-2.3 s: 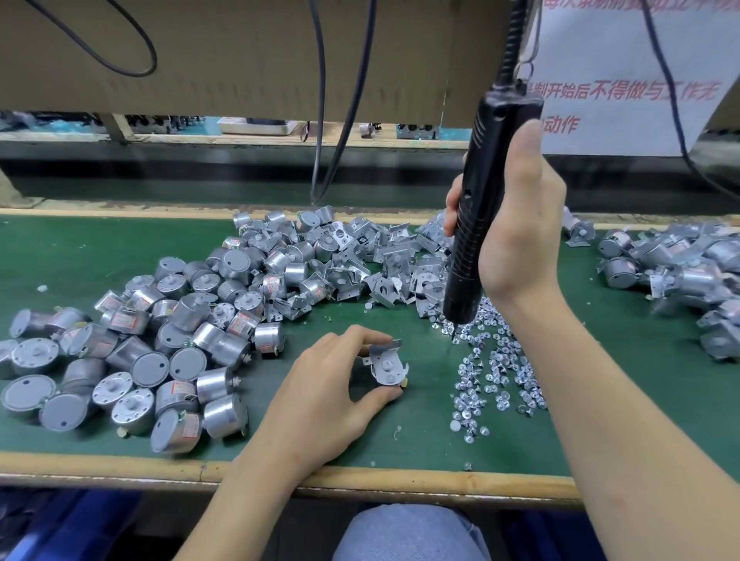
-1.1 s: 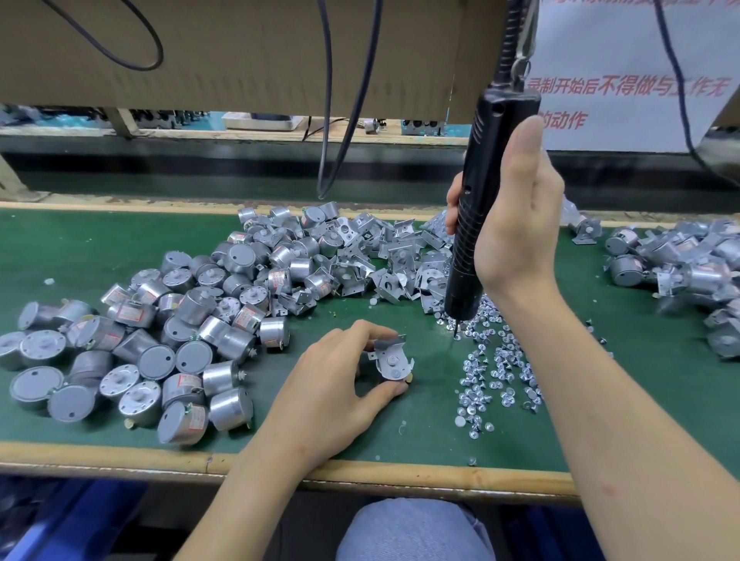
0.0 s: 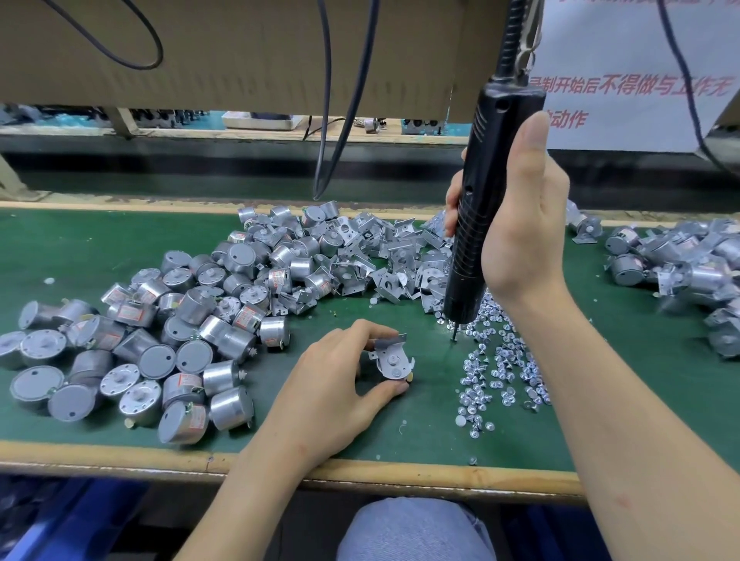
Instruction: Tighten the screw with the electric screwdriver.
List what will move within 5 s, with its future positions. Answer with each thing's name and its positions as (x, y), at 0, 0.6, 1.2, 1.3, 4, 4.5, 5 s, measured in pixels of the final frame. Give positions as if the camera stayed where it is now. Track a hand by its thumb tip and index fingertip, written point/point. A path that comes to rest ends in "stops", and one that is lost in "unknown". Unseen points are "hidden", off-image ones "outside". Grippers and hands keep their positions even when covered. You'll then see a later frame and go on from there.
black electric screwdriver: (486, 198) (488, 198) (490, 199) (490, 199) (421, 175) (398, 183) (420, 179)
right hand: (534, 126)/(463, 178) (535, 127)/(464, 181) (537, 126)/(468, 180) (536, 124)/(467, 179) (463, 94)/(394, 159) (433, 97)/(373, 180) (401, 111)/(408, 140)

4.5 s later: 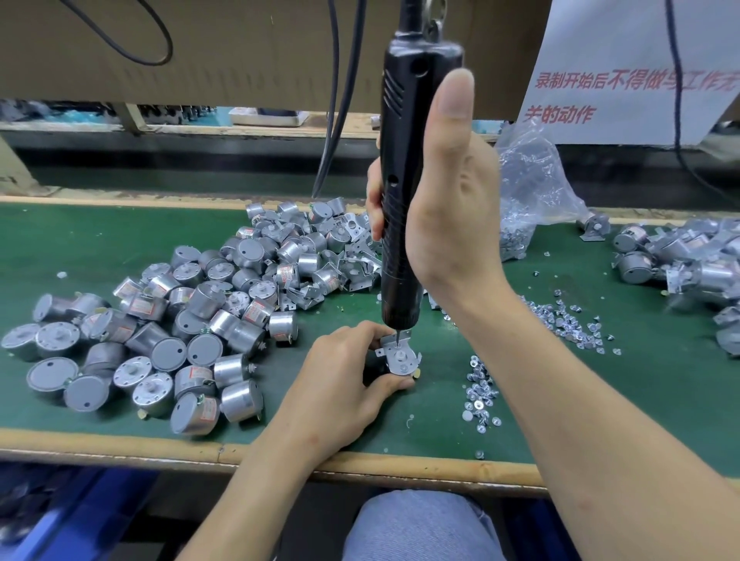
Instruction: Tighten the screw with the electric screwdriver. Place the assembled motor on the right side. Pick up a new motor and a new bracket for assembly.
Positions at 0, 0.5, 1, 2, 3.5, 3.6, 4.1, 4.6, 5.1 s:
black electric screwdriver: (407, 179) (429, 176) (462, 124) (462, 124) (490, 180) (489, 181) (496, 177) (491, 181) (484, 180)
silver motor with bracket: (399, 359) (400, 357) (413, 325) hidden hidden hidden hidden hidden hidden
silver cylindrical motor: (283, 326) (283, 326) (283, 326) (287, 305) (394, 338) (395, 341) (399, 338) stops
left hand: (418, 377)/(396, 334) (418, 375)/(397, 332) (411, 357)/(412, 300) (273, 359)/(281, 332) (409, 349)/(407, 316) (408, 353)/(412, 315) (415, 353)/(405, 316) (414, 353)/(404, 317) (415, 332)/(395, 301)
right hand: (446, 93)/(384, 176) (413, 107)/(419, 136) (416, 306)/(424, 291) (391, 154)/(457, 116) (533, 133)/(456, 192) (531, 134)/(456, 196) (533, 135)/(463, 194) (530, 133)/(460, 197) (530, 133)/(448, 194)

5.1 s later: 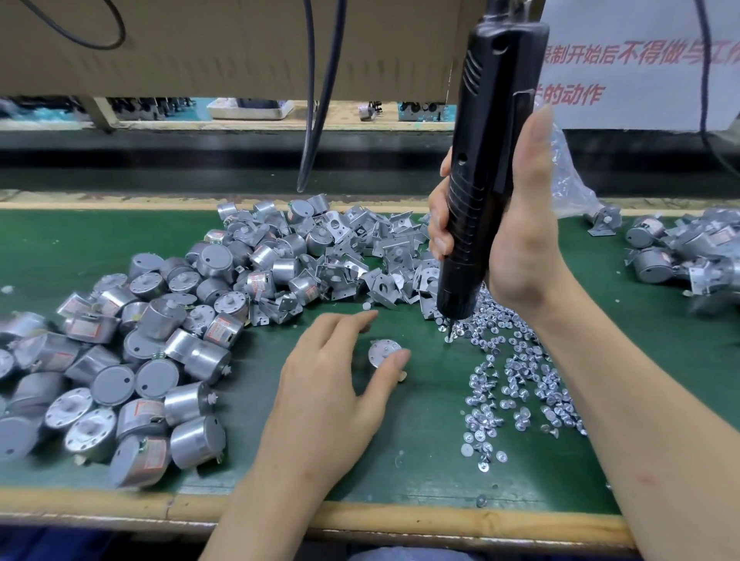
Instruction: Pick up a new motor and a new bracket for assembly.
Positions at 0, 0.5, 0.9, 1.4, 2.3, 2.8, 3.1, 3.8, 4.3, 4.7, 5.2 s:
black electric screwdriver: (482, 167) (461, 166) (465, 167) (459, 172) (457, 175) (459, 173) (459, 173) (461, 171) (460, 171) (456, 170) (467, 151)
metal mounting bracket: hidden (336, 282) (336, 309) (332, 318) (316, 348) (305, 352) (297, 355) (276, 362) stops
metal mounting bracket: hidden hidden hidden hidden hidden hidden hidden (318, 324) (285, 324) (315, 288) (383, 343)
left hand: (404, 352)/(381, 313) (350, 309)/(333, 292) (337, 304)/(319, 292) (315, 313)/(320, 294) (278, 334)/(305, 297) (390, 376)/(389, 304) (391, 375)/(390, 306) (327, 331)/(338, 314) (261, 349)/(267, 341) (297, 296)/(315, 306) (384, 367)/(387, 353)
right hand: (544, 100)/(438, 187) (500, 112)/(416, 177) (504, 115)/(415, 180) (503, 118)/(414, 180) (502, 123)/(411, 182) (504, 115)/(413, 184) (503, 118)/(412, 182) (507, 115)/(413, 181) (504, 115)/(410, 180) (501, 118)/(407, 180) (536, 120)/(407, 184)

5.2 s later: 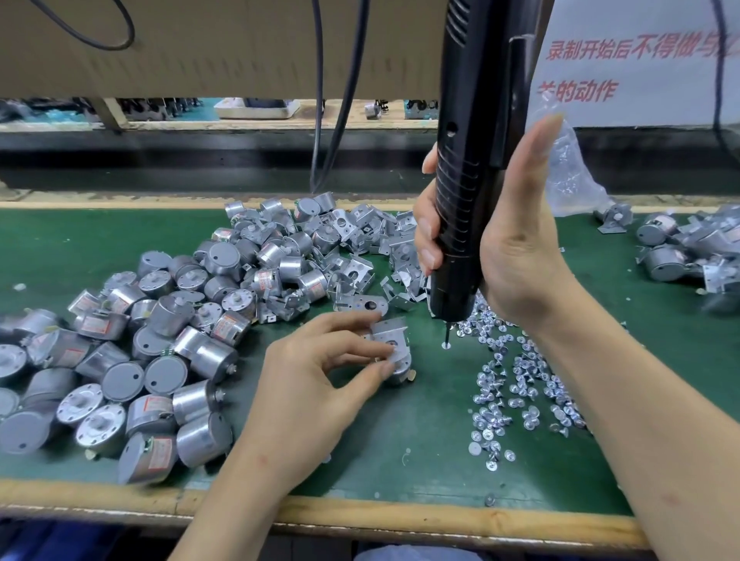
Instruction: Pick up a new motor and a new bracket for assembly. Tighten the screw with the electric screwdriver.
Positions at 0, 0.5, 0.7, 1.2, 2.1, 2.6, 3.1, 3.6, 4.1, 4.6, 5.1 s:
black electric screwdriver: (475, 145) (480, 132) (472, 136) (430, 144) (408, 152) (449, 122) (466, 160) (466, 160) (467, 159) (463, 162) (454, 168)
left hand: (391, 364)/(394, 351) (400, 381)/(389, 317) (398, 381)/(392, 323) (397, 378)/(395, 325) (404, 381)/(397, 331) (405, 384)/(399, 339) (409, 381)/(400, 338) stops
right hand: (547, 111)/(414, 179) (534, 137)/(413, 236) (535, 168)/(404, 236) (478, 162)/(378, 245) (445, 171)/(366, 257) (529, 130)/(394, 224) (513, 169)/(426, 246) (517, 167)/(426, 247) (513, 168)/(425, 248) (510, 170)/(423, 251) (498, 171)/(418, 255)

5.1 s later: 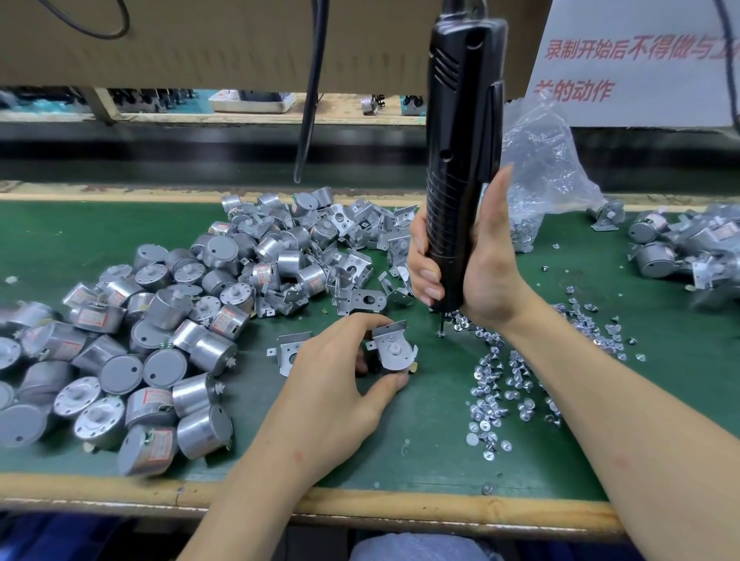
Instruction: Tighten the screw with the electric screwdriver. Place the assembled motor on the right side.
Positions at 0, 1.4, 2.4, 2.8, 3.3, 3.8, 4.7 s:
black electric screwdriver: (458, 162) (444, 159) (427, 161) (440, 151) outside outside (441, 62)
silver cylindrical motor: (393, 357) (393, 357) (393, 360) (394, 357) (415, 337) hidden hidden
metal mounting bracket: (392, 346) (394, 349) (394, 352) (394, 348) (411, 328) hidden hidden
left hand: (410, 375)/(402, 330) (406, 368)/(400, 347) (405, 368)/(398, 362) (405, 369)/(395, 349) (417, 367)/(411, 312) (471, 383)/(452, 322) (321, 323)/(294, 286)
right hand: (500, 166)/(419, 250) (495, 179)/(382, 267) (462, 179)/(374, 280) (471, 188)/(381, 275) (424, 330)/(446, 287) outside/(661, 194) (381, 84)/(405, 135)

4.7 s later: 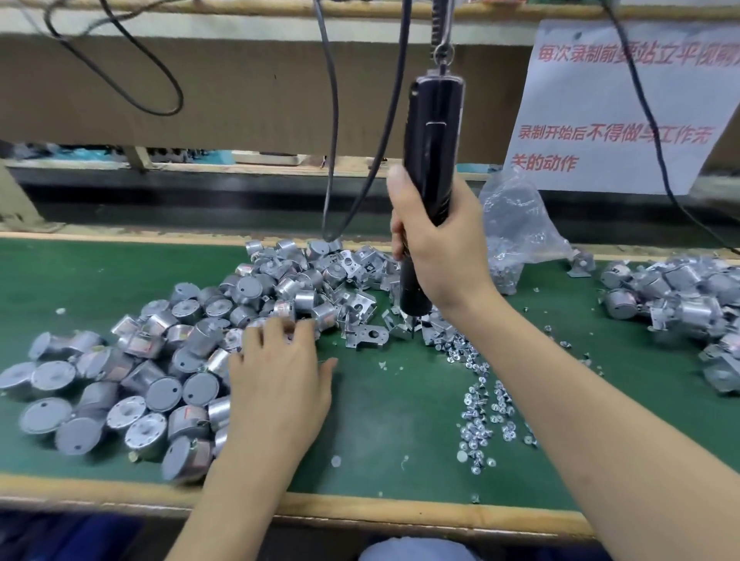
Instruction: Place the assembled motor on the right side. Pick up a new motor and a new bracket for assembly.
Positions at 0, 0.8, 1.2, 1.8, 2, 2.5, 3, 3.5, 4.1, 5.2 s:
black electric screwdriver: (428, 191) (437, 219) (464, 226) (474, 241) (473, 242) (476, 244) (479, 239) (480, 239) (476, 244) (472, 245)
silver cylindrical motor: hidden hidden (296, 327) (410, 383) stops
left hand: (333, 353)/(311, 321) (265, 362)/(251, 351) (296, 337)/(284, 324) (432, 400)/(415, 359) (440, 401)/(415, 364) (434, 400)/(415, 365) stops
right hand: (389, 176)/(406, 208) (468, 175)/(406, 228) (505, 186)/(430, 233) (508, 202)/(436, 250) (509, 202)/(436, 250) (505, 203)/(436, 250) (515, 202)/(438, 248) (519, 201)/(439, 246) (513, 205)/(436, 249) (506, 208)/(432, 248)

